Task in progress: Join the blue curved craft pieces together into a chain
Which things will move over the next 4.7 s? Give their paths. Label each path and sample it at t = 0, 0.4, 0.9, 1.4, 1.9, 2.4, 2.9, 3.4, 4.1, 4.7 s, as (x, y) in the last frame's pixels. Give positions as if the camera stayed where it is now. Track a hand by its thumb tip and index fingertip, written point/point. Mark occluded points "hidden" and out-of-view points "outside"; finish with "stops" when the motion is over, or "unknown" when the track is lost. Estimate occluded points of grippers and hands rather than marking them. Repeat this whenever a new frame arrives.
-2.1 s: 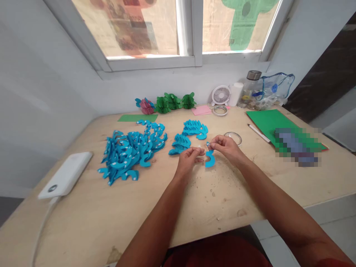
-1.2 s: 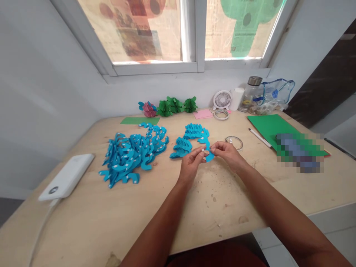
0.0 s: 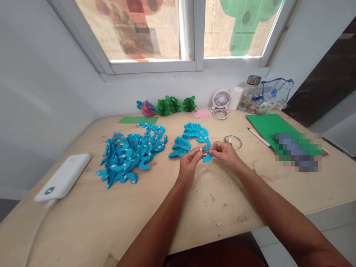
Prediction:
blue curved paper piece: (207, 152) (207, 152) (206, 152) (203, 152) (202, 153) stops
left hand: (203, 152)/(205, 148) (203, 153)/(205, 148) (202, 151)/(203, 147) (203, 152)/(201, 146) (200, 151)/(200, 146) (198, 151)/(197, 145) (197, 149)/(192, 142) (198, 151)/(201, 149) (199, 149)/(199, 145) (198, 150)/(201, 148)
right hand: (208, 152)/(210, 153) (208, 153)/(210, 154) (209, 153)/(208, 154) (208, 153)/(204, 154) (207, 152)/(204, 153) (205, 152)/(202, 150) (204, 154)/(199, 148) (205, 154)/(199, 147) (204, 156)/(199, 146) (206, 150)/(202, 151)

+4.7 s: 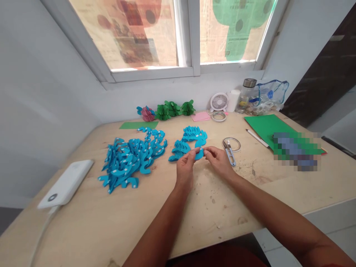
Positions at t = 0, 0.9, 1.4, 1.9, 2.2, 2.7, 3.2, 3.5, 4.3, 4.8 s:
left hand: (197, 152)/(199, 150) (200, 153)/(202, 151) (200, 156)/(198, 148) (202, 158)/(198, 145) (197, 157)/(196, 145) (199, 155)/(194, 146) (198, 155)/(200, 154) (199, 157)/(202, 157) (200, 159)/(205, 158) (200, 159)/(206, 159)
right hand: (205, 152)/(201, 153) (206, 152)/(206, 155) (205, 152)/(205, 157) (206, 151)/(208, 156) (207, 149)/(206, 151) (206, 153)/(206, 151) (204, 153)/(203, 154) (204, 156)/(202, 159) stops

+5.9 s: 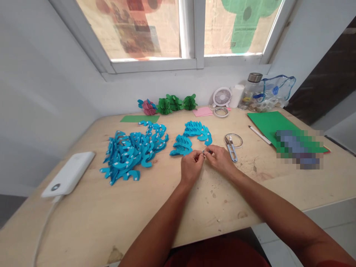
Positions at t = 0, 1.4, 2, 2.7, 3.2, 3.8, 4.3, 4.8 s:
blue curved paper piece: (206, 147) (206, 148) (206, 148) (208, 149) (208, 148) (205, 146) (199, 150) (200, 153)
left hand: (202, 155)/(206, 156) (203, 151)/(204, 155) (207, 155)/(205, 147) (209, 157)/(209, 151) (211, 157)/(211, 152) (203, 151)/(198, 143) (200, 149)/(200, 144) (200, 149)/(199, 151)
right hand: (205, 153)/(205, 157) (206, 148)/(208, 154) (207, 146)/(208, 153) (209, 144)/(211, 153) (210, 142)/(212, 152) (207, 146)/(207, 150) (203, 151)/(204, 154) (202, 152)/(205, 159)

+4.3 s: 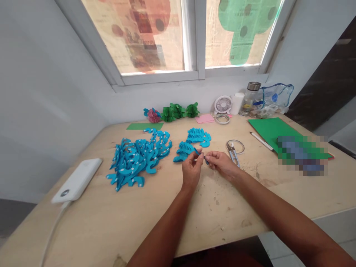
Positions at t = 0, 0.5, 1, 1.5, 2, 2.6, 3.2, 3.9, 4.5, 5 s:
blue curved paper piece: (201, 156) (203, 159) (204, 163) stops
left hand: (203, 156)/(202, 151) (203, 155)/(201, 157) (207, 158)/(205, 159) (208, 159)/(205, 159) (208, 159)/(206, 159) (208, 159)/(205, 159) (208, 158)/(205, 160) (206, 157)/(204, 157) stops
right hand: (205, 157)/(206, 161) (204, 159)/(208, 165) (236, 141)/(234, 142) (235, 144)/(234, 145) (235, 143)/(234, 146) (235, 142)/(234, 145) (235, 144)/(234, 146) (209, 153)/(206, 154) stops

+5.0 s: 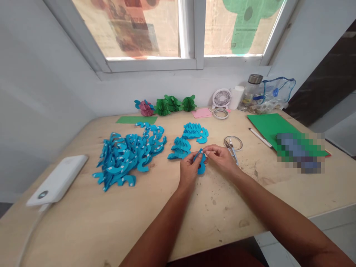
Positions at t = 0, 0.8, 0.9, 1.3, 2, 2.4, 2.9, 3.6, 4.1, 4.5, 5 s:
right hand: (205, 152)/(203, 154) (206, 152)/(201, 154) (206, 153)/(201, 154) (206, 152)/(201, 155) (204, 156)/(198, 156) (203, 158)/(199, 156) (208, 154)/(203, 154) (209, 151)/(206, 153) (205, 155)/(206, 156) (206, 156)/(206, 157) (235, 139)/(233, 138)

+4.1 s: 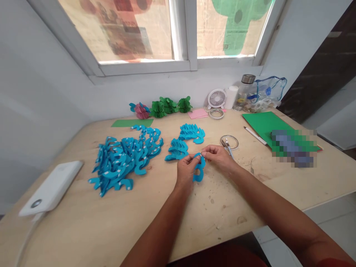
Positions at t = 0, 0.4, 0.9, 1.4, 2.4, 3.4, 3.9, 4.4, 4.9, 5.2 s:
blue curved paper piece: (200, 166) (201, 167) (200, 166) (200, 166) (195, 163) (201, 156) (200, 155) (199, 154) stops
right hand: (202, 154)/(202, 156) (202, 156)/(203, 157) (231, 138)/(229, 137) (229, 140)/(227, 142) (204, 154)/(205, 157) (204, 153)/(205, 155) stops

